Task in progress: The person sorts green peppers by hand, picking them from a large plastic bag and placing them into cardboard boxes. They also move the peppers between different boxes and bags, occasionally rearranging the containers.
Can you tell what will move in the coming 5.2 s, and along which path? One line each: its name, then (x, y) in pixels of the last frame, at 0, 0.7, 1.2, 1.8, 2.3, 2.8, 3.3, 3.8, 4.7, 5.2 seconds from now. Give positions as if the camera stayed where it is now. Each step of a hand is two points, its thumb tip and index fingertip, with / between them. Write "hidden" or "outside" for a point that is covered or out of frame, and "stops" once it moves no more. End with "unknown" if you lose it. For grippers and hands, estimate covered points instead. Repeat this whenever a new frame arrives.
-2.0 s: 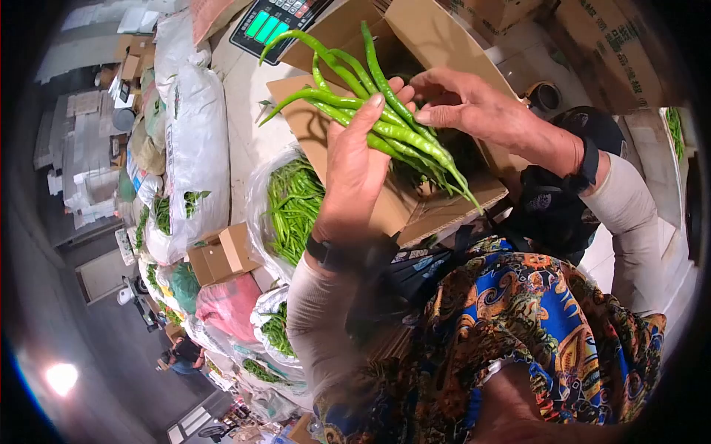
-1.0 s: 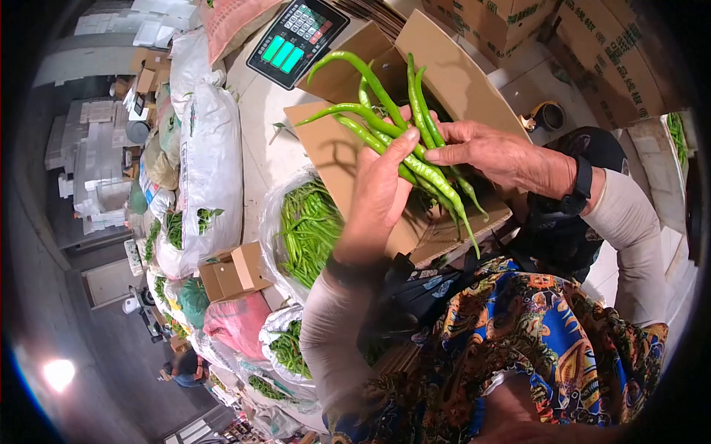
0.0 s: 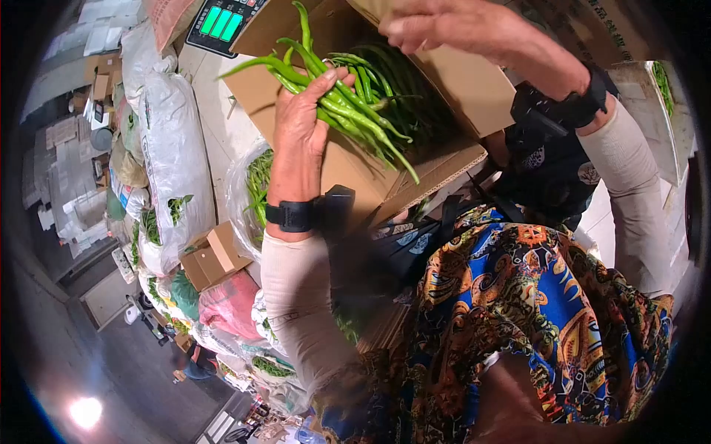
bunch of long green peppers: (333, 98) (355, 78) (350, 74) (342, 93) (342, 93) hidden hidden hidden hidden hidden
bunch of long green peppers: hidden hidden hidden hidden hidden hidden hidden (265, 220) (246, 235) (226, 260)
left hand: (336, 73)/(329, 66) (394, 103)/(377, 79) (395, 99)/(384, 88) (405, 80)/(392, 67) (246, 238)/(250, 230) (269, 231)/(269, 231) (272, 202)/(263, 207) (272, 200)/(262, 202) (259, 244)/(246, 242) (234, 257)/(228, 252)
right hand: (390, 30)/(392, 40) (410, 33)/(402, 44) (412, 48)/(404, 47) (414, 53)/(404, 46) (379, 119)/(383, 107) (353, 115)/(360, 97) (337, 114)/(348, 97) (345, 117)/(355, 104) (372, 134)/(364, 121) (385, 146)/(373, 134)

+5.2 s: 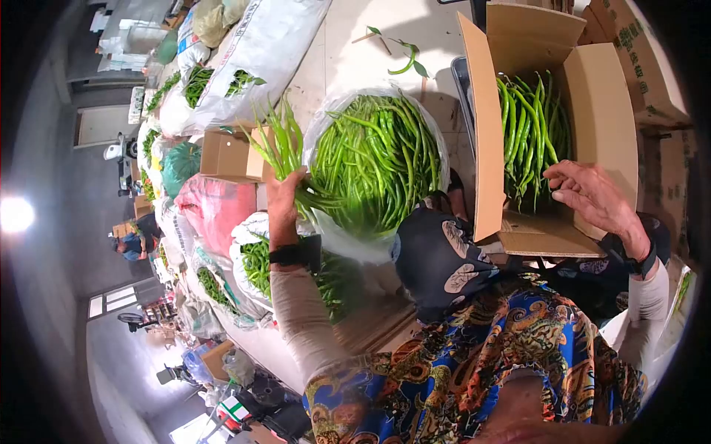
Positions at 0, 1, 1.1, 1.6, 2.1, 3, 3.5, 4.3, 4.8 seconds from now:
bunch of long green peppers: (289, 166) (590, 69) (617, 100) (669, 143) (682, 161) (680, 159) (671, 156) (658, 154) (648, 148)
long light green pepper: hidden hidden hidden hidden hidden hidden hidden (610, 110) (530, 99)
left hand: (302, 170)/(296, 160) (607, 93)/(589, 65) (631, 121)/(617, 96) (664, 163)/(662, 135) unknown
right hand: (561, 194)/(555, 178) (636, 183)/(615, 168) (668, 185)/(639, 158) (690, 184)/(670, 135) unknown

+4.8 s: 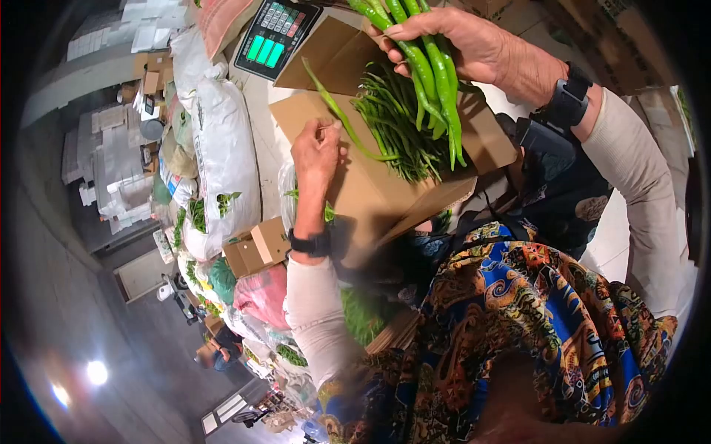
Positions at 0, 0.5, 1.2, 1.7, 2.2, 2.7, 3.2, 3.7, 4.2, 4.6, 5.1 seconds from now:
bunch of long green peppers: (427, 55) (409, 50) (449, 52) (456, 56) (453, 63) (431, 45) (457, 42) (454, 46) (456, 53) (460, 53) (442, 39)
pair of green peppers: hidden hidden hidden hidden hidden hidden (330, 104) (364, 113) hidden hidden hidden
left hand: (339, 124)/(338, 129) (394, 61)/(389, 64) (307, 126)/(316, 128) (354, 96)/(351, 106) (358, 104)/(346, 106) (454, 69)/(424, 52) (348, 121)/(347, 116) (383, 129)/(373, 133) (371, 115)/(357, 113) (365, 114)/(345, 112) (432, 76)/(395, 52)
right hand: (391, 31)/(379, 38) (385, 43)/(371, 48) (411, 9)/(412, 15) (418, 10)/(416, 11) (414, 15)/(405, 15) (396, 21)/(391, 30) (421, 20)/(412, 23) (416, 14)/(402, 19) (420, 28)/(408, 32) (420, 30)/(409, 36) (409, 4)/(399, 16)

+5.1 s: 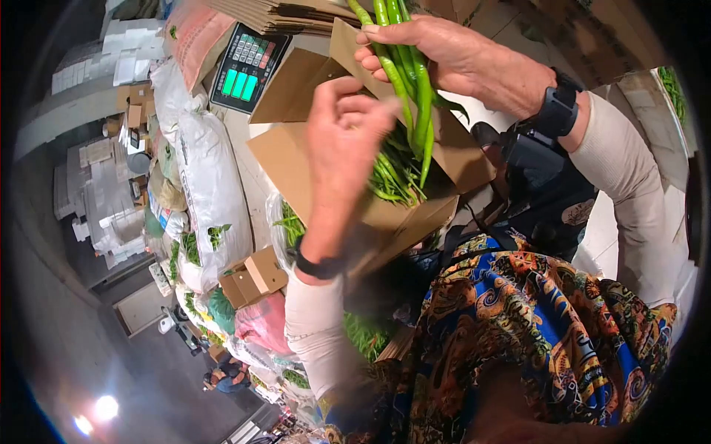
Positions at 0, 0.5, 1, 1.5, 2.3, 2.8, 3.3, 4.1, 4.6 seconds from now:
small bunch of green peppers: hidden hidden (308, 144) (289, 156) hidden hidden hidden hidden hidden
thick green pepper: hidden (413, 76) (416, 73) (457, 64) (441, 87) (350, 136) (369, 129) hidden hidden
left hand: (397, 106)/(360, 83) (401, 93)/(394, 72) (322, 153)/(323, 135) (315, 176)/(309, 162) (357, 126)/(355, 117) (381, 159)/(376, 156) (395, 146)/(391, 153) (299, 143)/(306, 140) (304, 273)/(308, 272)
right hand: (368, 32)/(360, 46) (368, 47)/(353, 45) (381, 55)/(374, 57) (390, 14)/(380, 23) (384, 26)/(371, 38) (351, 79)/(351, 91) (354, 86)/(367, 99) (350, 89)/(363, 99) (342, 119)/(350, 114)

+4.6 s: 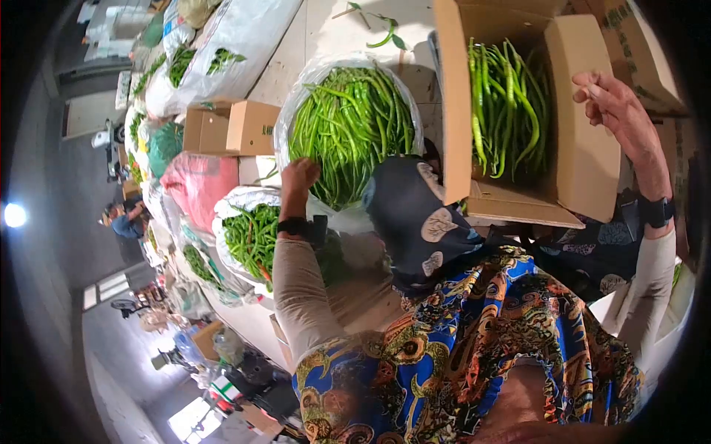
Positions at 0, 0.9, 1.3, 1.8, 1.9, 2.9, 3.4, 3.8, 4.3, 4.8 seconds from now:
bunch of long green peppers: hidden hidden hidden (346, 99) (348, 97) (274, 108) (245, 14) outside (465, 15) (390, 29)
long curved green pepper: hidden hidden hidden hidden hidden hidden (382, 33) (600, 99) (604, 105) (581, 120)
left hand: (307, 157)/(311, 160) (355, 109)/(332, 105) (357, 105)/(338, 101) (361, 100)/(346, 103) (359, 100)/(347, 103) (267, 83)/(268, 79) outside outside outside outside
right hand: (592, 85)/(576, 81) (557, 84)/(550, 81) (547, 91)/(542, 89) (541, 97)/(536, 96) (538, 98)/(533, 98) (556, 112)/(544, 111) (560, 113)/(545, 115) (599, 95)/(570, 84) (605, 95)/(588, 104) (580, 73)/(572, 96)

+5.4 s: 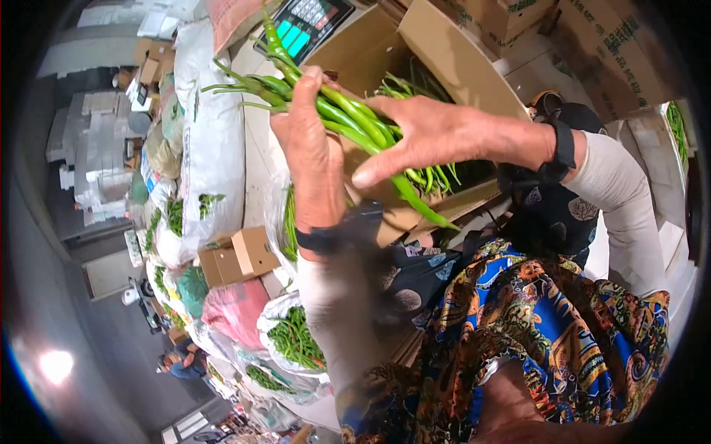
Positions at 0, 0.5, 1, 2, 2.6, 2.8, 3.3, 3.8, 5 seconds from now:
bunch of long green peppers: (333, 111) (484, 14) (485, 19) (535, 7) (527, 25) (535, 47) (520, 34) (511, 33) (499, 29)
slender green pepper: hidden hidden hidden hidden (443, 74) (375, 111) hidden hidden hidden
straight green pepper: hidden hidden hidden hidden hidden hidden (509, 66) (437, 76) hidden
left hand: (312, 71)/(311, 72) outside outside (552, 32)/outside (441, 39)/(440, 42) (368, 83)/(365, 77) (433, 54)/(410, 44) (439, 90)/(429, 84) (498, 48)/(477, 40)
right hand: (363, 184)/(353, 125) (512, 18)/(492, 14) (555, 9)/outside outside outside (521, 13)/(506, 13) (505, 14)/(484, 15) (496, 39)/(489, 37) (484, 23)/(462, 21)

